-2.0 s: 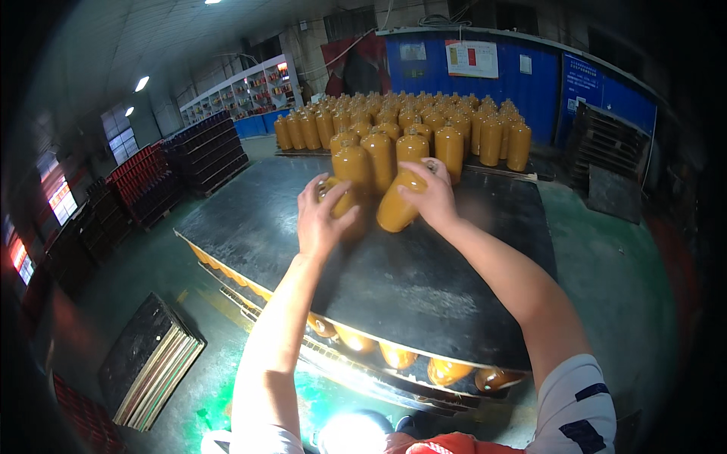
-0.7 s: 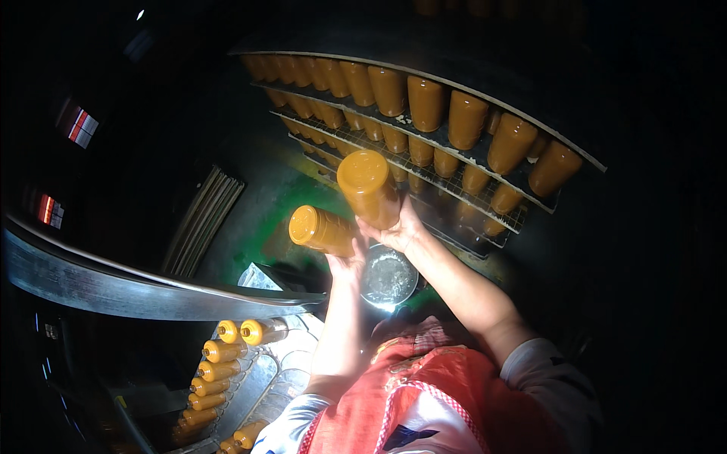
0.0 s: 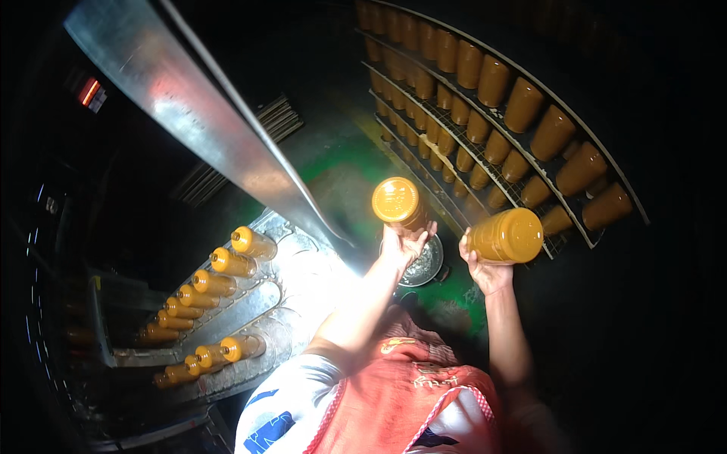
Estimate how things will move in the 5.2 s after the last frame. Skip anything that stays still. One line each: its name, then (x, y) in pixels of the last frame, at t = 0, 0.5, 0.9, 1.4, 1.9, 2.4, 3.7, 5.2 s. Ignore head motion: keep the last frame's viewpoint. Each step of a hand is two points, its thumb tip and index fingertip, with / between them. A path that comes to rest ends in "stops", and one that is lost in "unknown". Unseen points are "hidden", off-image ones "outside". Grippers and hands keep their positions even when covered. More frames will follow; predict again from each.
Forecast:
amber glazed bottle: (400, 207) (303, 355) (207, 336) (246, 249) (230, 286) hidden hidden hidden
amber glazed bottle: (503, 237) (457, 344) (289, 294) (263, 258) (263, 258) hidden hidden hidden
amber glazed bottle: (556, 12) (556, 12) (556, 12) (556, 12) (556, 12) (556, 12) (541, 20) (548, 8)
amber glazed bottle: (572, 20) (572, 20) (572, 20) (572, 20) (572, 20) (572, 20) (564, 19) (586, 41)
amber glazed bottle: (596, 34) (596, 34) (596, 34) (596, 34) (596, 34) (596, 34) (589, 36) (623, 74)
amber glazed bottle: (619, 53) (619, 53) (619, 53) (619, 53) (619, 53) (619, 53) (617, 59) (645, 75)
left hand: (391, 209)/(416, 209) (271, 336)/(288, 331) (173, 322)/(181, 308) (248, 247)/(242, 237) (208, 275)/(205, 265) (523, 37)/(525, 29) (569, 5)/(565, 4) (566, 4)/(563, 3)
right hand: (505, 235)/(478, 225) (471, 328)/(451, 326) (311, 285)/(307, 268) (303, 279)/(295, 267) (512, 292)/(511, 283) (643, 242)/(644, 236) (599, 17)/(600, 19) (634, 54)/(633, 54)

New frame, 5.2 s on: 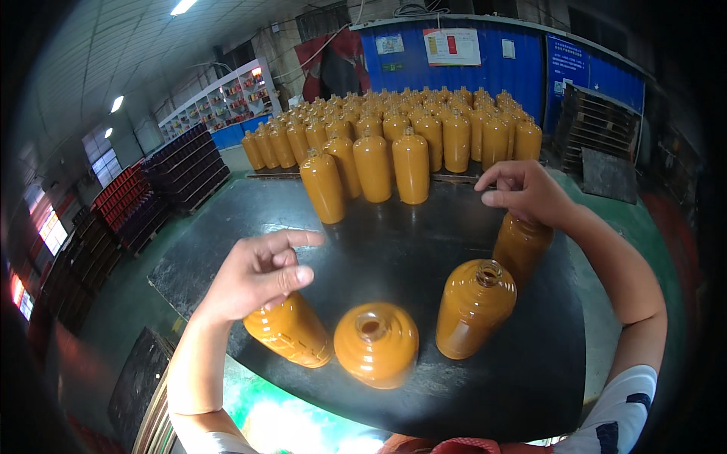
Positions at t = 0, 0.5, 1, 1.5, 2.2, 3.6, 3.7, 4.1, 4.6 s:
amber glazed bottle: (286, 328) (228, 287) (206, 283) stops
amber glazed bottle: (323, 187) (323, 187) (323, 187) (330, 186) (349, 189) (329, 200) (324, 205) (273, 301) (269, 327)
amber glazed bottle: (344, 166) (344, 166) (344, 166) (344, 166) (354, 165) (343, 168) (341, 169) (323, 265) (308, 279)
amber glazed bottle: (373, 168) (373, 168) (373, 168) (373, 168) (373, 168) (385, 180) (388, 182) (391, 243) (391, 245)
amber glazed bottle: (411, 168) (411, 168) (411, 169) (417, 168) (407, 178) (432, 203) (437, 203) (450, 237) (467, 235)
left hand: (314, 274)/(318, 244) (231, 214)/(233, 208) (221, 220)/(215, 197) (330, 136)/(322, 132) (345, 137)/(338, 145) (333, 141)/(329, 146) (329, 144)/(327, 148) (306, 222)/(304, 228) (281, 247)/(273, 232)
right hand: (485, 201)/(482, 192) (396, 124)/(406, 110) (398, 143)/(409, 126) (413, 137)/(406, 136) (386, 137)/(382, 130) (385, 144)/(397, 145) (387, 145)/(397, 145) (377, 201)/(386, 197) (413, 203)/(413, 199)

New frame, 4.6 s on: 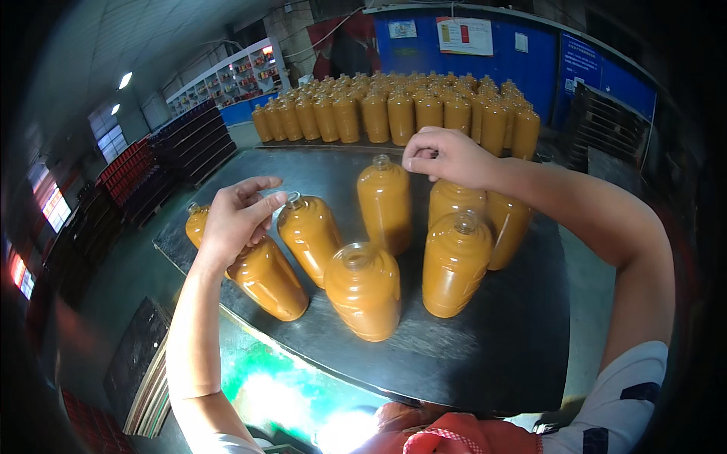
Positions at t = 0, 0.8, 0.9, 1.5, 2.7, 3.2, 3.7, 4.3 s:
amber glazed bottle: (508, 227) (514, 225) (534, 237) outside outside outside outside outside
amber glazed bottle: (267, 278) (264, 285) (261, 302) outside outside hidden hidden hidden
left hand: (284, 198)/(279, 187) (267, 286)/(255, 250) (256, 306)/(235, 275) outside outside unknown
right hand: (407, 167)/(408, 164) (514, 224)/(508, 190) (542, 230)/(543, 197) (500, 426)/(452, 406) outside outside outside outside

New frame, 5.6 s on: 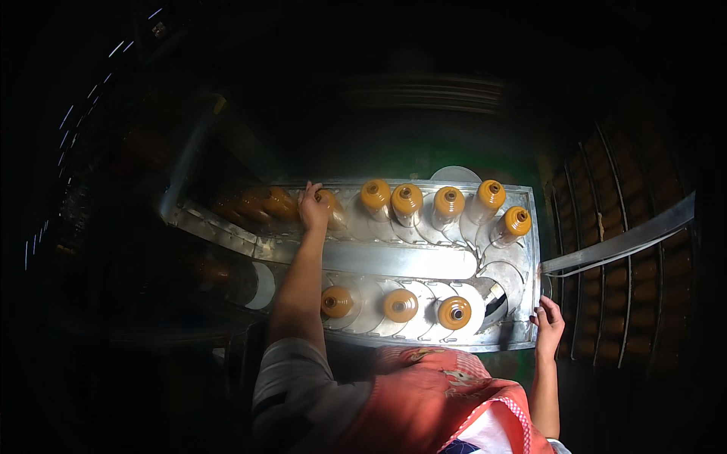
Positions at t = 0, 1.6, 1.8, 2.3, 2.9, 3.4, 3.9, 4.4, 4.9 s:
amber glazed bottle: hidden hidden hidden hidden (693, 281) (620, 258) (616, 248) (622, 263) (562, 380)
amber glazed bottle: hidden hidden hidden hidden hidden (665, 285) (652, 267) (650, 299) (585, 374)
left hand: (327, 195)/(318, 184) (678, 283)/(679, 280) unknown

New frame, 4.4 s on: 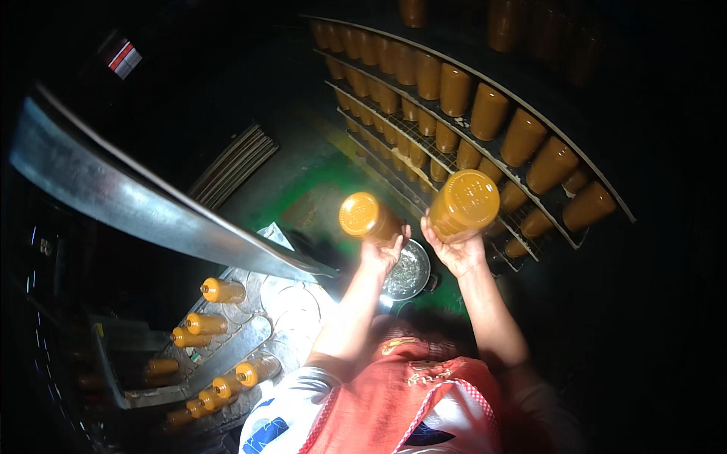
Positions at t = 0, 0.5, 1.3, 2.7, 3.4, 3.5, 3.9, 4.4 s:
amber glazed bottle: (370, 219) (335, 400) (185, 317) (174, 383) hidden hidden hidden hidden
amber glazed bottle: (463, 207) (469, 324) (298, 367) (216, 321) hidden hidden hidden hidden
amber glazed bottle: (504, 21) (504, 21) (504, 21) (504, 21) (504, 21) (504, 21) (507, 26) (476, 66)
amber glazed bottle: (590, 53) (590, 53) (590, 53) (590, 53) (590, 53) (590, 53) (587, 63) (613, 105)
left hand: (369, 222)/(390, 217) (308, 347)/(326, 336) (217, 297)/(211, 290) (449, 381)/(452, 367) (511, 27)/(505, 7) (510, 16)/outside (520, 20)/outside (468, 44)/(447, 20)
right hand: (466, 209)/(438, 204) (468, 316)/(449, 316) (340, 342)/(338, 323) (445, 367)/(440, 354) (640, 199)/(641, 180) (626, 130)/(627, 107) (579, 45)/(581, 32) (639, 99)/(638, 87)

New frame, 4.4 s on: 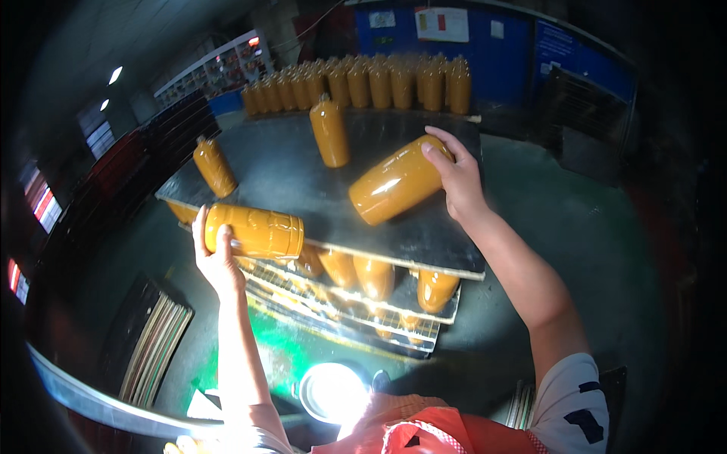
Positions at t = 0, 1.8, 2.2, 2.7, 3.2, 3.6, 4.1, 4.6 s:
amber glazed bottle: (253, 233) (282, 442) outside outside outside outside outside hidden
amber glazed bottle: (399, 182) (331, 399) (354, 446) outside (176, 448) outside outside hidden
left hand: (229, 225)/(212, 207) (249, 428)/(263, 419) outside outside outside outside outside/(364, 449) (237, 209)/(229, 191)
right hand: (427, 149)/(427, 132) (307, 388)/(282, 393) (359, 434)/(335, 436) outside (182, 451)/(173, 445) outside outside/(346, 446) (525, 344)/(519, 338)

